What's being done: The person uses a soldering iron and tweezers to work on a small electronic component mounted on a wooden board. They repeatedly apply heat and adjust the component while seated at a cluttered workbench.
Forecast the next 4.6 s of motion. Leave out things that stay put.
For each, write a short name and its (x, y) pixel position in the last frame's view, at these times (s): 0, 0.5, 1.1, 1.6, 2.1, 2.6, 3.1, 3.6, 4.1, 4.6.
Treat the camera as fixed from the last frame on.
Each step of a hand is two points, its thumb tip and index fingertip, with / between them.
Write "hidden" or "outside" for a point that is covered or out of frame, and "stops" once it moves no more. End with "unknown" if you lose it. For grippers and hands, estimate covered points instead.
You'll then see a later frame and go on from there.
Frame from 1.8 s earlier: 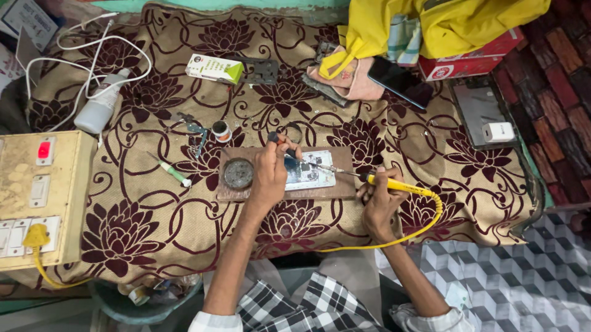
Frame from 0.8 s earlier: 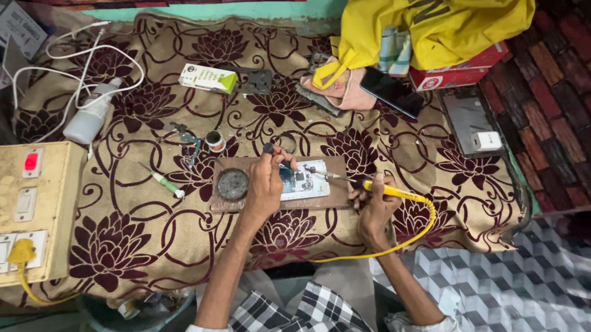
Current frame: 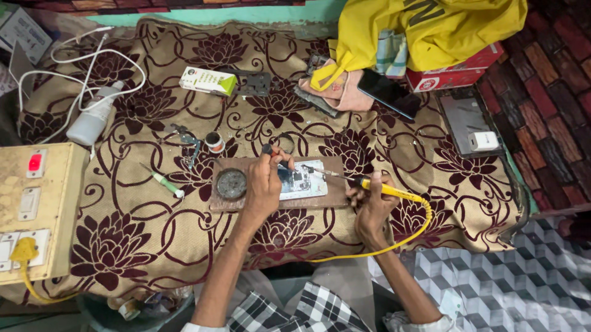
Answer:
yellow soldering iron: (369, 184) (368, 189) (367, 187) (367, 191) (364, 188) (368, 189) (368, 192) (368, 195) (366, 197) (371, 193)

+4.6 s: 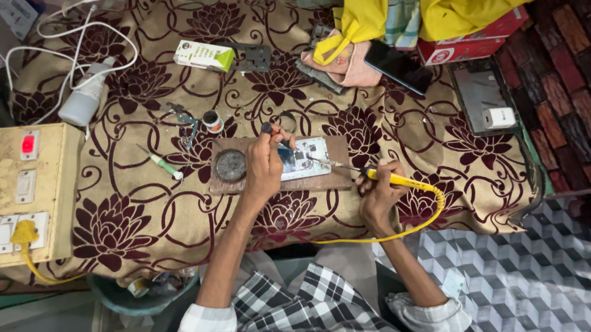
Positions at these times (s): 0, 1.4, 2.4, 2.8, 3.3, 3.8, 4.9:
yellow soldering iron: (377, 174) (372, 175) (373, 176) (361, 183) (375, 175) (384, 173) (388, 170)
orange screwdriver with black cap: (276, 133) (273, 134) (276, 133) (279, 134) (277, 133) (293, 127) (290, 147)
left hand: (276, 133)/(287, 140) (275, 131)/(286, 137) (276, 132)/(284, 135) (279, 134)/(288, 137) (278, 130)/(288, 134) (293, 139)/(286, 138) (289, 163)/(285, 147)
right hand: (384, 164)/(380, 170) (379, 163)/(376, 177) (377, 162)/(377, 175) (361, 171)/(361, 181) (381, 166)/(373, 170) (395, 167)/(387, 170) (399, 164)/(388, 168)

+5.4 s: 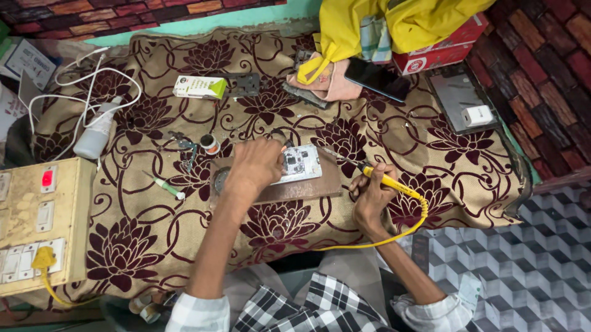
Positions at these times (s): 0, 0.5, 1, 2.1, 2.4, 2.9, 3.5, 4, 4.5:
orange screwdriver with black cap: (283, 149) (279, 157) (285, 156) (283, 204) (284, 211) (277, 222) (277, 180) (277, 152) hidden
opened white phone: (291, 165) (288, 171) (283, 181) (279, 182) (278, 186) (276, 181) (279, 174) stops
left hand: (276, 171)/(275, 163) (275, 178)/(272, 161) (276, 186)/(280, 164) (274, 179)/(278, 189) (283, 198)/(280, 203) (284, 209)/(283, 216) (270, 194)/(259, 182) (258, 180)/(271, 161) (283, 201)/(277, 169)

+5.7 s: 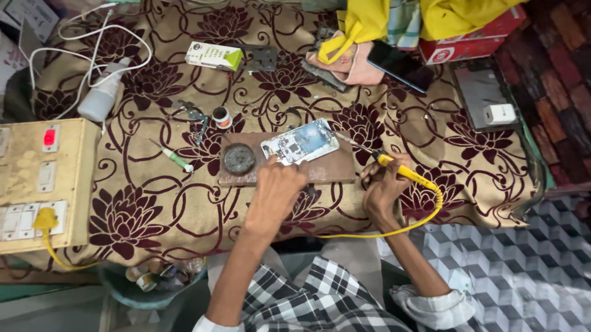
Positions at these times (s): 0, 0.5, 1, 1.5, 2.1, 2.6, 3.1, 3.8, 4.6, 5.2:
yellow soldering iron: (389, 161) (385, 164) (384, 163) (380, 163) (373, 168) (370, 168) (369, 167) stops
orange screwdriver with black cap: hidden (255, 170) (270, 137) (257, 144) (280, 124) (263, 138) (276, 118) (266, 133) (270, 136) (273, 138)
left hand: (294, 178)/(303, 162) (275, 168)/(237, 136) (281, 135)/(271, 119) (247, 139)/(251, 128) (276, 120)/(284, 115) (258, 134)/(260, 127) (265, 112)/(274, 106) (263, 129)/(268, 119) (271, 133)/(274, 115) (275, 132)/(276, 111)
right hand: (401, 161)/(391, 157) (398, 161)/(385, 161) (398, 162)/(385, 161) (390, 157)/(377, 160) (377, 154)/(373, 169) (377, 153)/(370, 168) (373, 155)/(370, 168) (372, 153)/(368, 166) (379, 147)/(374, 159) (375, 151)/(369, 164)

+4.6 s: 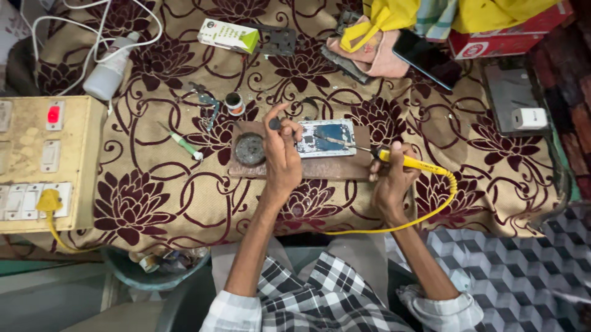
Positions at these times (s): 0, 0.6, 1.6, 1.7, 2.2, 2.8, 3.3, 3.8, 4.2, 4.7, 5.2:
yellow soldering iron: (387, 156) (384, 160) (379, 172) (379, 170) (383, 161) (394, 157) (389, 156) (382, 160) (384, 164) stops
left hand: (284, 126)/(288, 106) (289, 126)/(290, 102) (285, 123)/(297, 118) (284, 123)/(295, 119) (291, 125)/(287, 107) (286, 132)/(282, 105) (289, 127)/(285, 101) (284, 126)/(286, 108) (286, 127)/(288, 106) (285, 126)/(286, 114) (287, 125)/(289, 117)
right hand: (397, 145)/(390, 157) (392, 149)/(384, 162) (386, 164)/(382, 171) (387, 162)/(382, 170) (380, 163)/(387, 156) (409, 145)/(392, 153) (399, 146)/(388, 153) (392, 152)/(381, 161) (394, 155)/(385, 162) stops

